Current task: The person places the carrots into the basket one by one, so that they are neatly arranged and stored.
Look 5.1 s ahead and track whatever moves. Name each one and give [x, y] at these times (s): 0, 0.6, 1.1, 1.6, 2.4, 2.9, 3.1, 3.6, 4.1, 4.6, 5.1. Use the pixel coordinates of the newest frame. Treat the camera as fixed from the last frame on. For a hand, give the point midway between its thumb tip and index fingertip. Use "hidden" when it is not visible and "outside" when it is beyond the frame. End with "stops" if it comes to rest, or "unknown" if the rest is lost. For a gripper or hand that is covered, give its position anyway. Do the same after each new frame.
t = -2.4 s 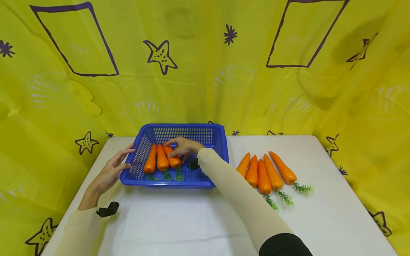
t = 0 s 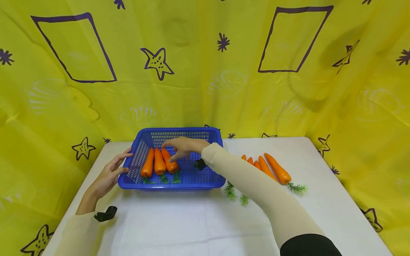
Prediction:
right hand: [168, 155] [185, 146] [213, 138] [242, 138] [267, 142] [273, 144] [276, 147] [278, 158] [277, 163] stops

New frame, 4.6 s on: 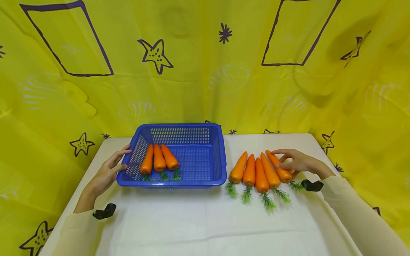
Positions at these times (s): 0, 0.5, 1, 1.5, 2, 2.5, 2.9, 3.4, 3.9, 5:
orange toy carrot: [281, 167] [281, 167] [280, 168] [281, 170] [286, 162] [292, 152] [295, 142] [294, 138] [274, 131] [210, 129]
right hand: [278, 160] [278, 160] [275, 161] [276, 161] [279, 154] [284, 144] [288, 133] [288, 128] [269, 122] [205, 122]

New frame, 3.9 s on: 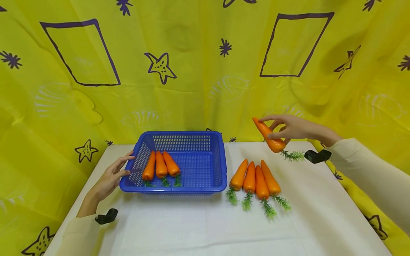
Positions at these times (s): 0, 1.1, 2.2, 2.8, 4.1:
orange toy carrot: [270, 136] [211, 134] [183, 153] [180, 162] [180, 163]
right hand: [267, 129] [206, 129] [180, 148] [177, 156] [175, 158]

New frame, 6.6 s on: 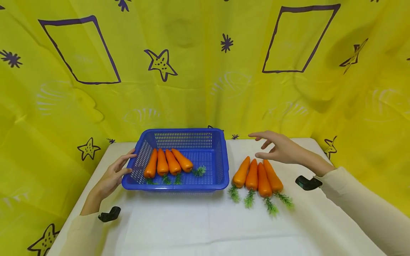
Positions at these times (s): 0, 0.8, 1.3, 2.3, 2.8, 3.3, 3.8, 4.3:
orange toy carrot: [273, 177] [273, 177] [273, 177] [273, 177] [272, 176] [273, 177] [276, 169] [276, 148]
right hand: [256, 146] [273, 156] [272, 167] [271, 171] [270, 171] [270, 172] [272, 166] [275, 144]

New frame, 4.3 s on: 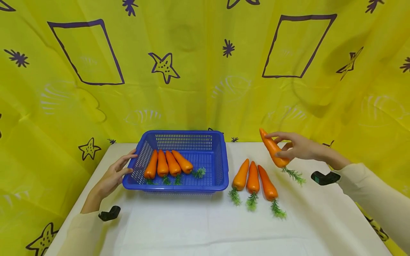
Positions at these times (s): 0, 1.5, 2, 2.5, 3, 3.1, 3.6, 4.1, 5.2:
orange toy carrot: [275, 150] [216, 130] [196, 141] [191, 153] [191, 156] stops
right hand: [274, 147] [214, 128] [193, 139] [188, 150] [188, 154] [187, 154] [187, 156] [187, 156] [198, 147]

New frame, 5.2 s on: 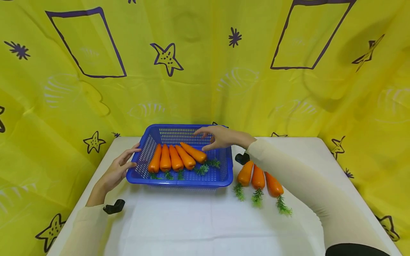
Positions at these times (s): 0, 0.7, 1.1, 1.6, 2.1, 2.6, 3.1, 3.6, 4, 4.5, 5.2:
orange toy carrot: [273, 184] [273, 184] [273, 184] [273, 184] [273, 179] [274, 180] [276, 182] [281, 174] [278, 163] [260, 148] [208, 138]
right hand: [201, 143] [245, 145] [267, 156] [272, 168] [272, 174] [271, 174] [271, 175] [275, 167] [273, 156] [256, 142] [204, 131]

